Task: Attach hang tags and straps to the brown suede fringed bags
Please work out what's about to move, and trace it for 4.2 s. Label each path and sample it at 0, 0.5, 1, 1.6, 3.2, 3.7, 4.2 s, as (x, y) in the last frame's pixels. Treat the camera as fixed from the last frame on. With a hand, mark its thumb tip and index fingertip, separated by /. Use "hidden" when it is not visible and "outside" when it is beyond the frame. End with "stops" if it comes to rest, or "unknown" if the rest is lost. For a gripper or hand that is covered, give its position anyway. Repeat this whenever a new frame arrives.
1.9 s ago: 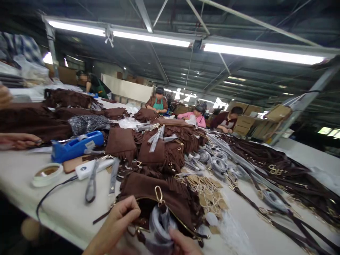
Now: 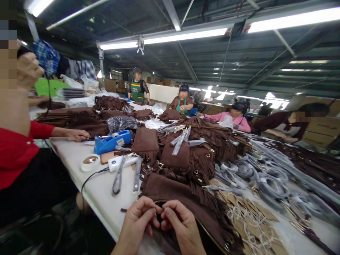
brown suede fringed bag: (183, 207) (183, 207) (182, 207) (183, 206) (187, 217) (178, 217) (174, 214)
left hand: (159, 208)/(157, 212) (159, 212)/(157, 207) (156, 213)/(157, 217) (157, 214)/(157, 224) (166, 205)/(171, 209) (124, 230)/(141, 216) (126, 216)/(137, 213)
right hand: (165, 208)/(161, 214) (163, 211)/(161, 220) (160, 215)/(158, 224) (162, 217)/(160, 228) unknown

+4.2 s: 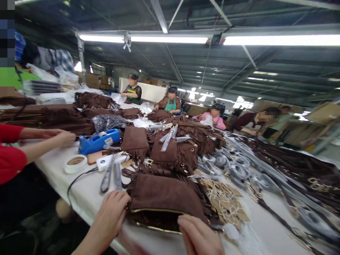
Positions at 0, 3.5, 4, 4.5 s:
left hand: (121, 210)/(131, 206) (183, 216)/(197, 202) unknown
right hand: (196, 223)/(186, 215) (255, 204)/(245, 201) unknown

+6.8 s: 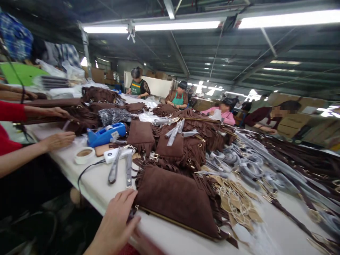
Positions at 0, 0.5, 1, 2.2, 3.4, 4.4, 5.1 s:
kraft hang tag with white string: hidden hidden (150, 228) (147, 216) (145, 222) (149, 202) (146, 196)
left hand: (135, 211)/(140, 193) (127, 199)/(137, 195) (130, 199)/(135, 198) (131, 184)/(135, 189) (132, 187)/(139, 183) (130, 176)/(135, 181) (135, 184)/(135, 188)

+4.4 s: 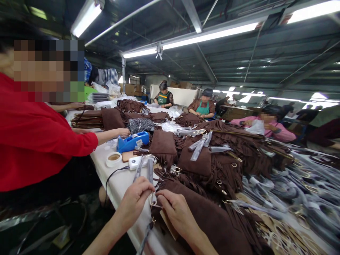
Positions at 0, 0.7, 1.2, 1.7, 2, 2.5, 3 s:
kraft hang tag with white string: (169, 224) (166, 215) (168, 214) (167, 216) (167, 215) (163, 216) (160, 217)
left hand: (151, 188)/(155, 194) (155, 198)/(155, 203) (153, 194)/(151, 200) (154, 196)/(151, 202) (152, 199)/(152, 205) (160, 219)/(167, 201) (154, 219)/(160, 206)
right hand: (159, 196)/(153, 200) (155, 192)/(153, 201) (159, 191)/(160, 201) (159, 193)/(159, 202) (162, 191)/(163, 200) (166, 187)/(162, 186) (161, 202)/(148, 206)

